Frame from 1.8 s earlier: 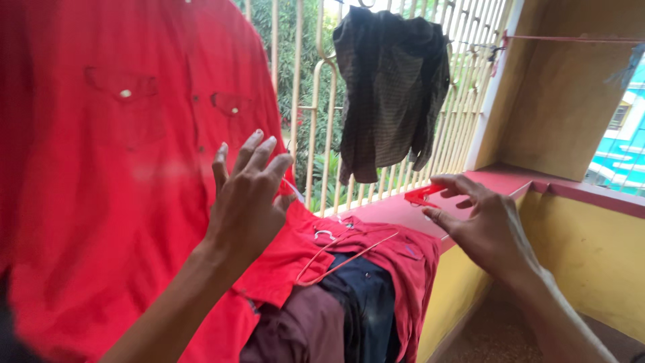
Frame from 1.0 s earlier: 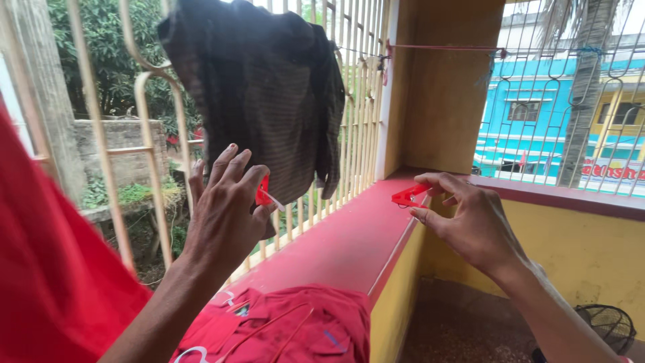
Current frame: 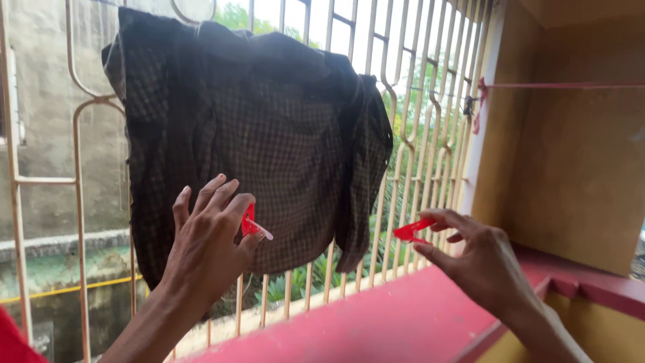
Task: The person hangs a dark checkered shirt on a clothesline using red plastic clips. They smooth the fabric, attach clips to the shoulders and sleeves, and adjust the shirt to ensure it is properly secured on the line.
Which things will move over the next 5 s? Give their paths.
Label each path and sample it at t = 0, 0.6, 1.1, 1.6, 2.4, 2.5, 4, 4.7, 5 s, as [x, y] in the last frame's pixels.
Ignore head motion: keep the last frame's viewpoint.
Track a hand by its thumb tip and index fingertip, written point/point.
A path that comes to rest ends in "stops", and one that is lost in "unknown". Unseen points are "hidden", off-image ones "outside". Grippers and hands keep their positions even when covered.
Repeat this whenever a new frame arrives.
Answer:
dark checkered shirt: [252, 151] [252, 151] [252, 151] [252, 151] [252, 151] [327, 147] [293, 118] [285, 108] [278, 101]
red plastic clip: [412, 232] [377, 162] [377, 161] [358, 154] [311, 139] [311, 135] [271, 86] [252, 76] [234, 57]
red plastic clip: [249, 220] [282, 171] [294, 171] [267, 163] [238, 136] [244, 129] [191, 46] [172, 34] [161, 5]
left hand: [259, 238]/[250, 200] [290, 183]/[283, 161] [299, 177]/[294, 161] [272, 169]/[266, 153] [247, 143]/[238, 132] [251, 136]/[243, 124] [187, 53]/[184, 49] [167, 37]/[164, 36] [160, 17]/[156, 13]
right hand: [415, 248]/[423, 211] [378, 177]/[383, 157] [370, 168]/[372, 152] [339, 162]/[340, 149] [291, 147]/[293, 132] [290, 141]/[292, 125] [256, 85]/[260, 68] [240, 75]/[242, 56] [224, 54]/[228, 38]

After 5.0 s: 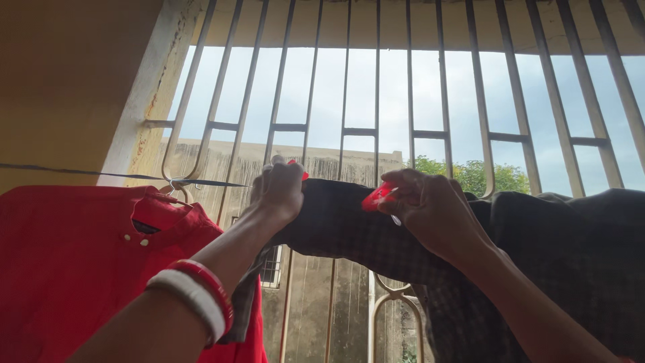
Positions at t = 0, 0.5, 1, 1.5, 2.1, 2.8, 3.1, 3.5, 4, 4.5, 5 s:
dark checkered shirt: [549, 292] [542, 279] [531, 275] [521, 273] [515, 279] [531, 283] [553, 292] [545, 295] [558, 300] stops
red plastic clip: [377, 198] [370, 180] [372, 174] [361, 172] [357, 193] [355, 192] [323, 181] stops
red plastic clip: [300, 172] [315, 176] [322, 169] [315, 177] [320, 192] [320, 189] [315, 191] [318, 192] [350, 212] [407, 251] [467, 262]
left hand: [300, 187]/[297, 184] [316, 185]/[312, 188] [318, 167]/[318, 170] [313, 179]/[310, 181] [325, 200]/[314, 199] [325, 200]/[315, 196] [314, 195]/[308, 194] [314, 200]/[313, 201] [338, 242]/[366, 204] [395, 271]/[389, 185] [467, 287]/[452, 191]
right hand: [382, 206]/[387, 180] [377, 176]/[379, 164] [390, 169]/[381, 158] [382, 168]/[373, 156] [365, 183]/[363, 177] [354, 198]/[358, 175] [375, 217]/[384, 182] [397, 251]/[401, 217] [409, 259]/[411, 221] [410, 266]/[394, 225] [479, 274]/[469, 238]

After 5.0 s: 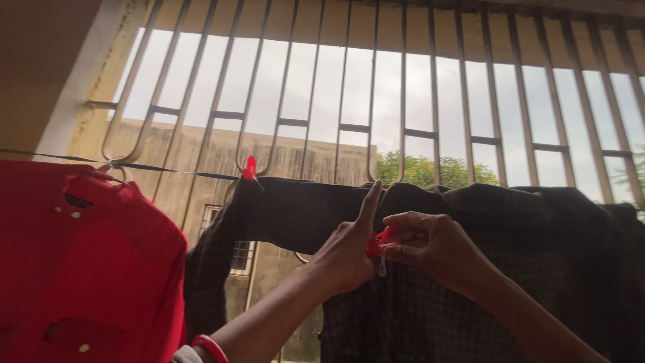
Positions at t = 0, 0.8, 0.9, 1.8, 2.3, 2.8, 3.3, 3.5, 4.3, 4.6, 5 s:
dark checkered shirt: [479, 287] [479, 287] [479, 287] [479, 287] [479, 287] [479, 287] [467, 265] [465, 265] [444, 261] [444, 261] [459, 261]
red plastic clip: [379, 243] [473, 274] [487, 274] [618, 263] [601, 239] [568, 241] [544, 250] [549, 249] [568, 284] [569, 282] [603, 250]
left hand: [377, 265]/[369, 181] [491, 302]/[455, 210] [509, 300]/[469, 211] [567, 266]/[536, 200] [550, 241]/[521, 186] [557, 234]/[536, 188] [553, 242]/[560, 192] [540, 226]/[552, 185] [545, 190]/[518, 175] [525, 212]/[528, 168] [519, 216]/[522, 173]
right hand: [386, 253]/[385, 223] [487, 282]/[478, 254] [503, 282]/[492, 253] [615, 266]/[612, 246] [602, 238]/[597, 221] [573, 241]/[564, 223] [549, 236]/[546, 232] [555, 236]/[547, 243] [569, 269]/[571, 281] [566, 269]/[568, 278] [598, 245]/[600, 232]

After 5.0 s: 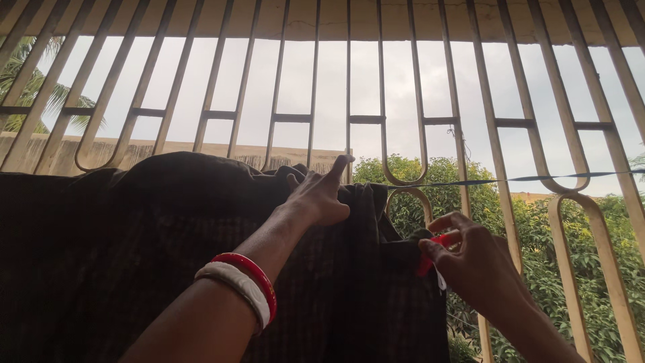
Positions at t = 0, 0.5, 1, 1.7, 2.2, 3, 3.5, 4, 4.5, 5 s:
dark checkered shirt: [197, 277] [188, 282] [196, 289] [196, 287] [198, 271] [178, 276] [162, 279] [150, 278] [145, 287] [170, 294]
red plastic clip: [431, 253] [444, 265] [417, 268] hidden hidden hidden hidden hidden [419, 209] [424, 250]
left hand: [334, 213]/[349, 157] [369, 225]/[351, 166] [368, 217]/[351, 169] [356, 231]/[353, 184] [358, 207]/[360, 169] [349, 200]/[360, 162] [344, 215]/[342, 170] [340, 192]/[346, 150] [354, 200]/[363, 161] [359, 204]/[358, 163]
right hand: [421, 247]/[435, 230] [430, 247]/[438, 241] [414, 253]/[400, 237] [396, 228]/[398, 227] [431, 195]/[430, 196] [383, 237]/[387, 239] [424, 205]/[416, 192] [425, 201]/[414, 189] [393, 216]/[404, 192] [403, 251]/[413, 246]

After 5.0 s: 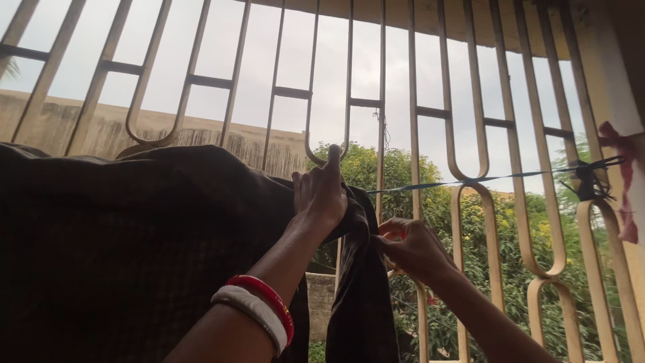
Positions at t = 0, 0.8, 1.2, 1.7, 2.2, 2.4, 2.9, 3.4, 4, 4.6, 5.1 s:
dark checkered shirt: [131, 272] [130, 266] [96, 267] [103, 255] [109, 255] [103, 259] [92, 259] [82, 261] [99, 251] [229, 249] [232, 226]
red plastic clip: [391, 238] [404, 216] [410, 206] [371, 189] [354, 186] [349, 184] [340, 189] [342, 193] [433, 147] stops
left hand: [334, 191]/[335, 151] [339, 194]/[340, 188] [324, 195]/[323, 196] [317, 193]/[323, 194] [317, 206]/[313, 160] [326, 204]/[313, 159] [331, 206]/[314, 158] [315, 211]/[318, 159] [319, 208]/[324, 146] [281, 213]/[290, 152] [172, 164]/[176, 107]
right hand: [372, 238]/[380, 235] [392, 186]/[387, 179] [418, 180]/[408, 193] [369, 185]/[370, 161] [358, 181]/[362, 163] [350, 182]/[357, 165] [348, 180]/[341, 170] [341, 190]/[340, 176] [335, 187]/[343, 149] [335, 198]/[337, 163] [294, 164]/[300, 126]

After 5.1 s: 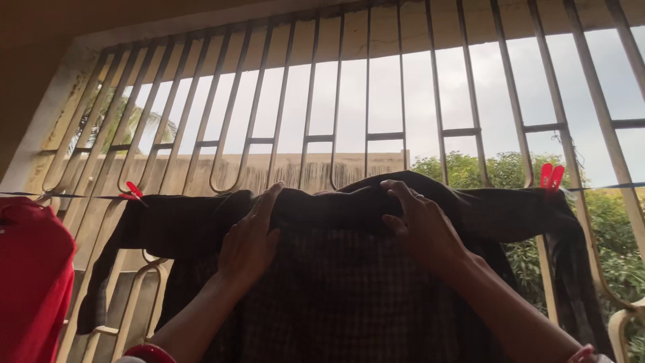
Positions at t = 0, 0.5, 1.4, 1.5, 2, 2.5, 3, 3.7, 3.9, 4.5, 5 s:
dark checkered shirt: [333, 282] [325, 275] [321, 269] [319, 271] [313, 278] [323, 271] [322, 269] [329, 276] [326, 276] [331, 273] [333, 269]
left hand: [278, 227]/[277, 179] [274, 193]/[267, 161] [299, 190]/[295, 160] [301, 191]/[297, 162] [304, 184]/[300, 175] [286, 196]/[282, 166] [265, 173]/[279, 144] [264, 206]/[275, 167] [265, 210]/[282, 167] [268, 177]/[278, 150] [290, 226]/[297, 180]
right hand: [383, 216]/[385, 178] [383, 199]/[378, 177] [370, 184]/[380, 180] [370, 186]/[380, 181] [351, 241]/[351, 186] [361, 179]/[370, 163] [352, 196]/[364, 177] [361, 197]/[368, 185] [360, 200]/[368, 189] [357, 207]/[366, 189] [381, 224]/[380, 184]

